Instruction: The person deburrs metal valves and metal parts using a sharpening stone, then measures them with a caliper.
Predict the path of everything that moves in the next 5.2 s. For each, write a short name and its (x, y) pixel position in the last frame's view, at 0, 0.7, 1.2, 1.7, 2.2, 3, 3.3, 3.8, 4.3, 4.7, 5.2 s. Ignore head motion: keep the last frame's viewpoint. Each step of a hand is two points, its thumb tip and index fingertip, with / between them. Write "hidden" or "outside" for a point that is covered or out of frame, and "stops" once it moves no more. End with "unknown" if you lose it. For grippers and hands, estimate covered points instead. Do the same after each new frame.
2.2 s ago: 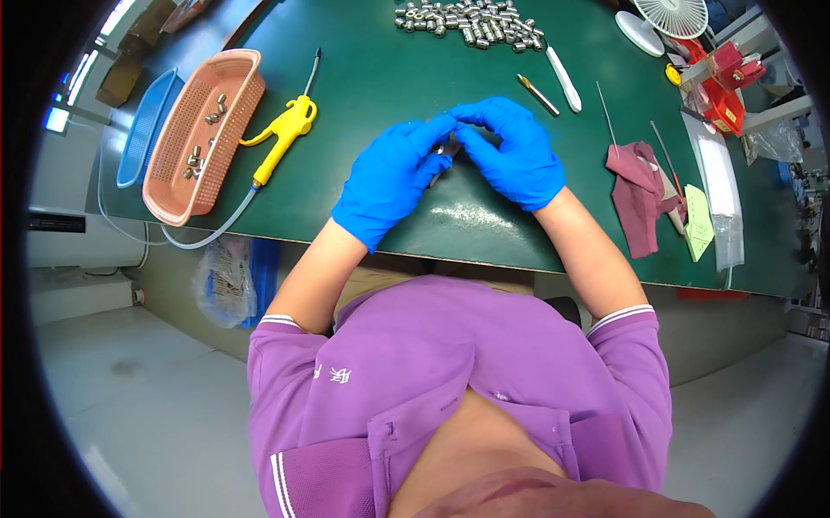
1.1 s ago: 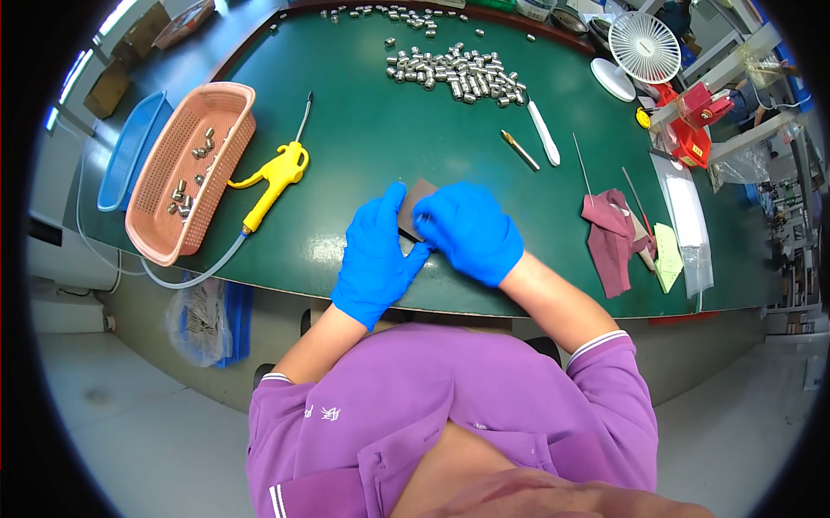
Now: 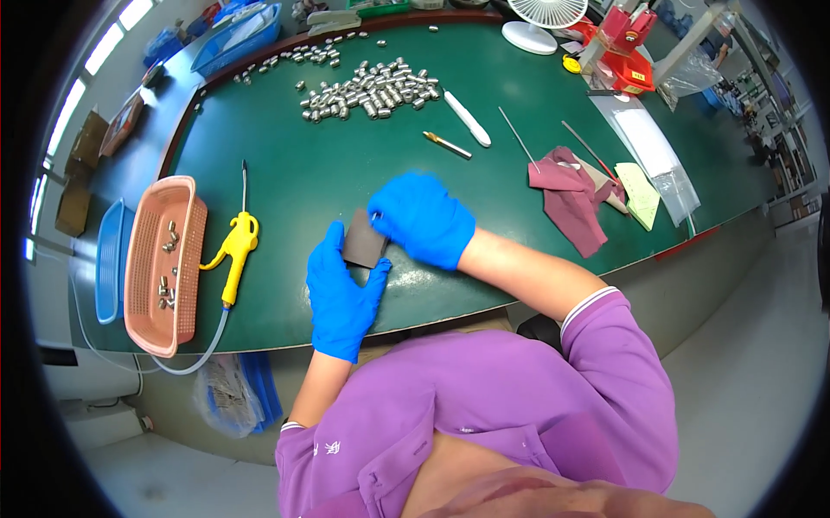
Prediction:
small shiny metal valve part: (376, 216) (368, 214) (394, 170) (384, 182) (346, 163) (337, 160) (337, 162) (347, 166) (352, 169) stops
thin metal needle file: (519, 137) (519, 137) (519, 137) (519, 137) (519, 137) (519, 137) (515, 133) (518, 83) (432, 140) (432, 167) (429, 173)
left hand: (383, 266)/(335, 225) (380, 264)/(332, 224) (367, 251)/(320, 205) (377, 181)/(393, 166) (336, 161)/(349, 142) (328, 159)/(339, 139) (328, 158)/(343, 142) (335, 165)/(342, 147) (344, 170)/(357, 153) (341, 170)/(351, 155) (344, 174)/(351, 158)
right hand: (378, 221)/(383, 214) (371, 220)/(378, 216) (397, 167)/(390, 162) (396, 172)/(383, 167) (479, 106)/(474, 95) (527, 87)/(529, 78) (521, 123)/(529, 124) (494, 98)/(487, 90) (377, 156)/(373, 143) (375, 176)/(373, 164) (371, 183)/(367, 172)

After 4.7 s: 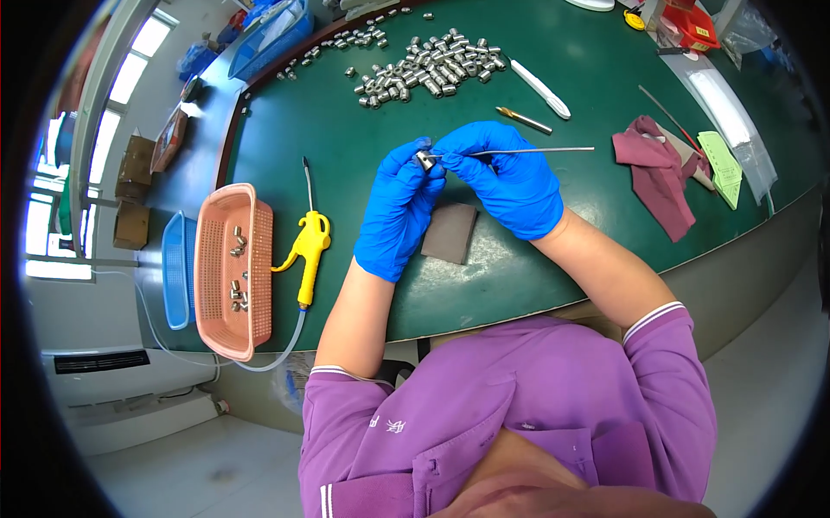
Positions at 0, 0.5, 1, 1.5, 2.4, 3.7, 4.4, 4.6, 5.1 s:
thin metal needle file: (514, 152) (511, 159) (512, 154) (501, 151) (524, 118) (503, 168) (508, 144) (510, 142) (499, 156)
right hand: (451, 165)/(446, 152) (447, 174)/(441, 162) (446, 168)/(444, 162) (444, 168)/(443, 159) (467, 133)/(467, 124) (444, 174)/(440, 161) (446, 168)/(446, 162) stops

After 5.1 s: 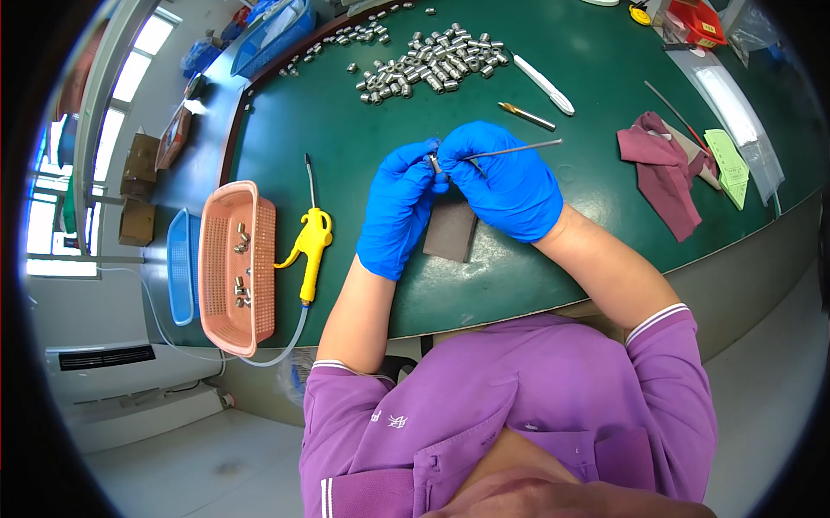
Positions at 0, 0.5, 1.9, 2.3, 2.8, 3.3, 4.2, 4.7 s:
small shiny metal valve part: (434, 163) (429, 159) (427, 158) (412, 140) (400, 138) (372, 139) (341, 138) (350, 139)
thin metal needle file: (501, 153) (516, 137) (538, 119) (605, 62) (592, 87) stops
white utility knife: (543, 83) (543, 83) (543, 83) (543, 83) (539, 83) (545, 72) (410, 143) (420, 170)
left hand: (425, 162)/(432, 143) (415, 157)/(427, 139) (416, 154)/(428, 133) (399, 142)/(411, 121) (385, 142)/(401, 120) (351, 139)/(376, 111) (331, 139)/(343, 109) (342, 139)/(348, 107)
right hand: (447, 165)/(448, 157) (453, 156)/(454, 149) (463, 134)/(464, 126) (609, 80)/(615, 78) (566, 90)/(573, 83) (567, 86)/(574, 84) (453, 164)/(439, 135) (447, 191)/(431, 161)

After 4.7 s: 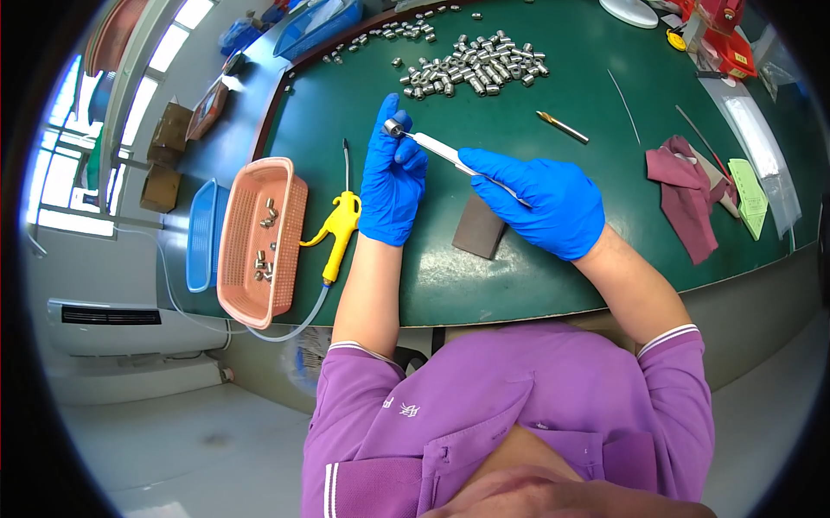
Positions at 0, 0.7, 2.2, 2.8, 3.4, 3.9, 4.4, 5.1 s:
white utility knife: (463, 162) (463, 162) (474, 157) (473, 153) (488, 139) (479, 158) (468, 165) (477, 158)
left hand: (386, 127)/(393, 98) (393, 129)/(404, 104) (395, 128)/(407, 108) (384, 125)/(404, 107) (390, 128)/(397, 109) (375, 126)/(393, 112) (370, 126)/(399, 119) (382, 124)/(408, 122)
right hand: (482, 188)/(471, 157) (480, 187)/(472, 158) (479, 173)/(474, 151) (484, 161)/(474, 147) (493, 155)/(493, 133) (484, 174)/(480, 149) (477, 192)/(473, 166) (483, 170)/(481, 154)

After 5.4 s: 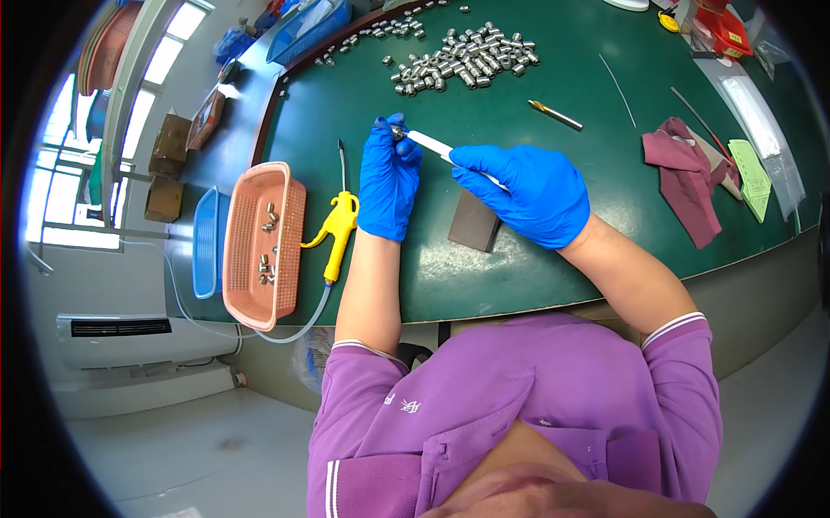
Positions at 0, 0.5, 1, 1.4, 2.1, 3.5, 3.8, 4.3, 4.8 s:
small shiny metal valve part: (397, 132) (391, 126) (401, 130) (398, 126) (393, 119) (444, 134) (447, 136) (452, 139) (458, 143)
gray-brown sanding block: (475, 220) (475, 220) (475, 220) (475, 220) (475, 220) (488, 116) (460, 150) (452, 164) (495, 107)
white utility knife: (456, 157) (465, 150) (466, 151) (462, 151) (555, 58) (578, 90) stops
right hand: (468, 175)/(465, 157) (475, 166)/(471, 145) (473, 168)/(474, 149) (471, 168)/(471, 147) (559, 84)/(548, 64) (488, 153)/(504, 83) (468, 191)/(468, 118) (460, 202)/(460, 127) (493, 139)/(514, 81)

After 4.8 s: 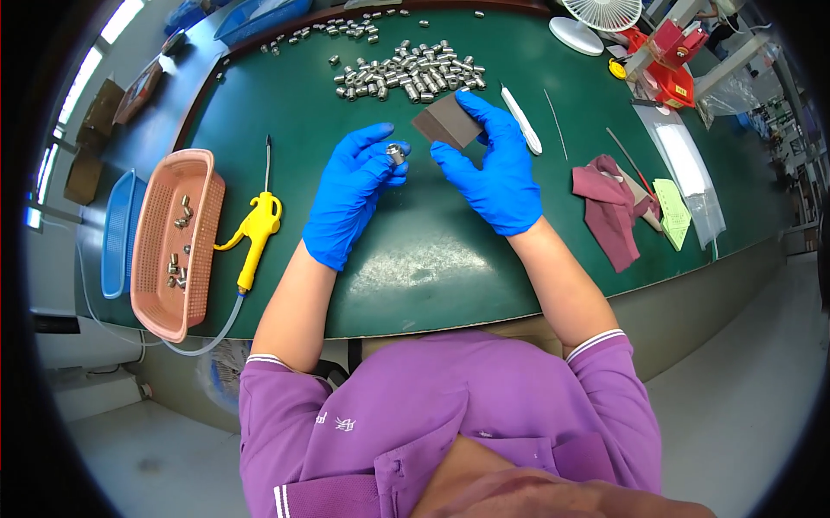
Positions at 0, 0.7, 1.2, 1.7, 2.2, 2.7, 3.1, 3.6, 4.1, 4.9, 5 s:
gray-brown sanding block: (447, 124) (452, 123) (400, 173) (399, 173) (431, 139) (420, 138) (443, 126) (421, 145) (403, 168) (393, 186) (414, 150)
left hand: (390, 152)/(389, 129) (403, 163)/(394, 127) (399, 159)/(388, 125) (395, 150)/(389, 125) (387, 160)/(394, 137) (395, 154)/(390, 130) (395, 161)/(395, 137) (392, 166)/(395, 143) (394, 152)/(392, 130) (393, 164)/(402, 145) (388, 160)/(398, 145)
right hand: (435, 155)/(466, 102) (434, 163)/(458, 106) (408, 204)/(418, 132) (408, 207)/(416, 137) (423, 177)/(445, 112) (413, 181)/(434, 118) (428, 164)/(455, 105) (413, 187)/(429, 120) (410, 194)/(425, 127) (405, 215)/(411, 142) (413, 192)/(429, 124)

